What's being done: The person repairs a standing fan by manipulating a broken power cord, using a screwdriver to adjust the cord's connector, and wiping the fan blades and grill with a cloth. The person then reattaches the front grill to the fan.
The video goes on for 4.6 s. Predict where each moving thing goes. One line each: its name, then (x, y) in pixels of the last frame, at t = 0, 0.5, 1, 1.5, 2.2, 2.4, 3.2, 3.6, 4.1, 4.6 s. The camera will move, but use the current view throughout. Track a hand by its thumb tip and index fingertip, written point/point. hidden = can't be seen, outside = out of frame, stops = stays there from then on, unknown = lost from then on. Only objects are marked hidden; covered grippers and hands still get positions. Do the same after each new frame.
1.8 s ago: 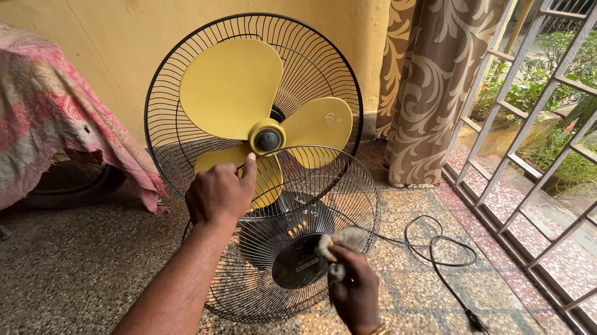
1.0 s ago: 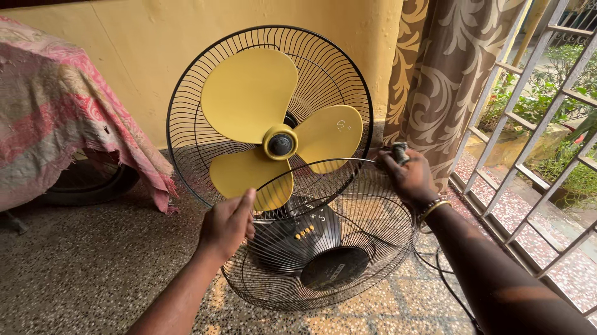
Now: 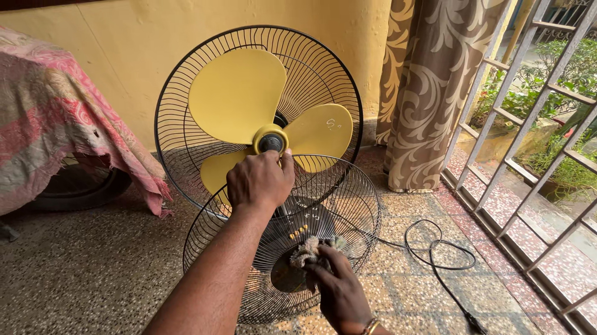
black wire front fan grill: (285, 242) (282, 238) (278, 240) (283, 240) (273, 244) (268, 246) (290, 238) (273, 243) (275, 241) (269, 240)
dirty cleaning cloth: (312, 253) (337, 185) (337, 242) (347, 174) (376, 205) (363, 196) (285, 142) (289, 229) (343, 151) (313, 229)
left hand: (285, 151)/(272, 163) (286, 149)/(273, 164) (278, 152)/(266, 171) (282, 160)/(271, 175) (257, 161)/(250, 181) (247, 162)/(240, 187) (285, 159)/(276, 177) (255, 152)/(250, 180) (247, 152)/(242, 186) (242, 153)/(238, 184)
right hand: (314, 274)/(306, 264) (340, 207)/(339, 193) (348, 242)/(349, 234) (359, 170)/(358, 163) (384, 198)/(380, 197) (369, 186)/(377, 175) (298, 157)/(304, 152) (299, 243)/(297, 236) (342, 168)/(344, 154) (307, 247)/(304, 232)

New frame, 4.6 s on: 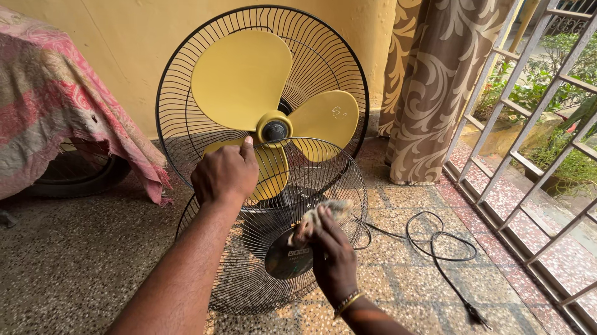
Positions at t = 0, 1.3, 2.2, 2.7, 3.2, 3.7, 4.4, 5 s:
black wire front fan grill: (275, 229) (284, 231) (301, 228) (279, 235) (260, 230) (264, 230) (260, 230) (257, 230)
dirty cleaning cloth: (319, 220) (379, 232) (322, 145) (310, 177) (355, 212) (339, 178) (293, 244) (345, 167)
left hand: (249, 140)/(244, 172) (233, 148)/(231, 182) (231, 178)/(228, 207) (285, 135)/(278, 163) (261, 141)/(242, 162) (266, 144)/(244, 167) (264, 142)/(241, 168) (258, 144)/(239, 168)
right hand: (313, 237)/(310, 222) (400, 214)/(397, 209) (332, 135)/(334, 138) (314, 191)/(308, 179) (357, 205)/(361, 197) (320, 195)/(327, 173) (297, 268)/(287, 253) (355, 170)/(352, 166)

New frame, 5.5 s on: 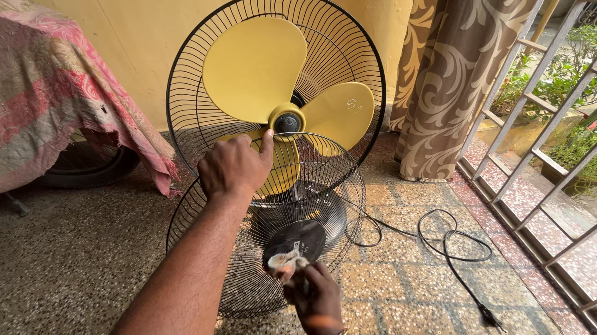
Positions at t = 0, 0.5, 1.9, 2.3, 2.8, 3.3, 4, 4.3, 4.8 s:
black wire front fan grill: (271, 227) (275, 227) (260, 274) (247, 294) (269, 277) (322, 235) (314, 241) (317, 235) (323, 227)
dirty cleaning cloth: (288, 264) (276, 264) (322, 330) (338, 297) (373, 252) (373, 218) (311, 215) (338, 231) (330, 224)
left hand: (270, 133)/(249, 159) (279, 133)/(256, 159) (253, 182)/(234, 190) (210, 223)/(194, 223) (271, 188)/(282, 162) (324, 159)/(338, 147) (328, 148)/(323, 152) (323, 144)/(320, 144) (355, 149)/(346, 148)
right hand: (292, 280)/(300, 268) (274, 291)/(276, 265) outside/(305, 330) (326, 289)/(329, 290) (384, 229)/(375, 216) (379, 215)/(391, 193) (306, 244)/(302, 227) (335, 238)/(340, 225) (336, 256)/(326, 229)

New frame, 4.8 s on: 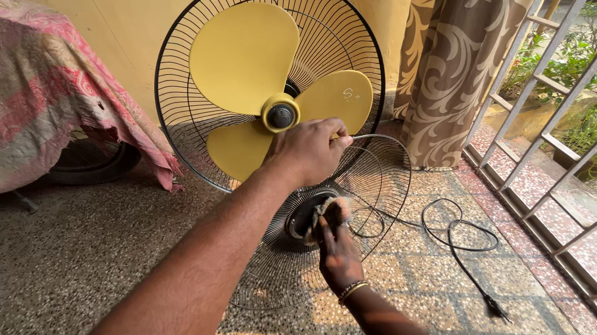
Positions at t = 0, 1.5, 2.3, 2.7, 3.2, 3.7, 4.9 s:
black wire front fan grill: (315, 220) (318, 223) (313, 219) (315, 218) (327, 213) (332, 215) (337, 213)
dirty cleaning cloth: (328, 216) (338, 204) (347, 201) (358, 158) (357, 177) (351, 239) hidden
left hand: (347, 140)/(339, 139) (352, 134)/(344, 142) (334, 129)/(334, 126) (346, 134)/(341, 135) (362, 134)/(357, 135) (375, 138)/(370, 140) (380, 133)/(376, 138)
right hand: (335, 248)/(325, 221) (326, 221)/(342, 205) (348, 205)/(354, 195) (326, 181)/(337, 163) (338, 196)/(359, 174) (359, 243)/(360, 239) (260, 290)/(260, 276)

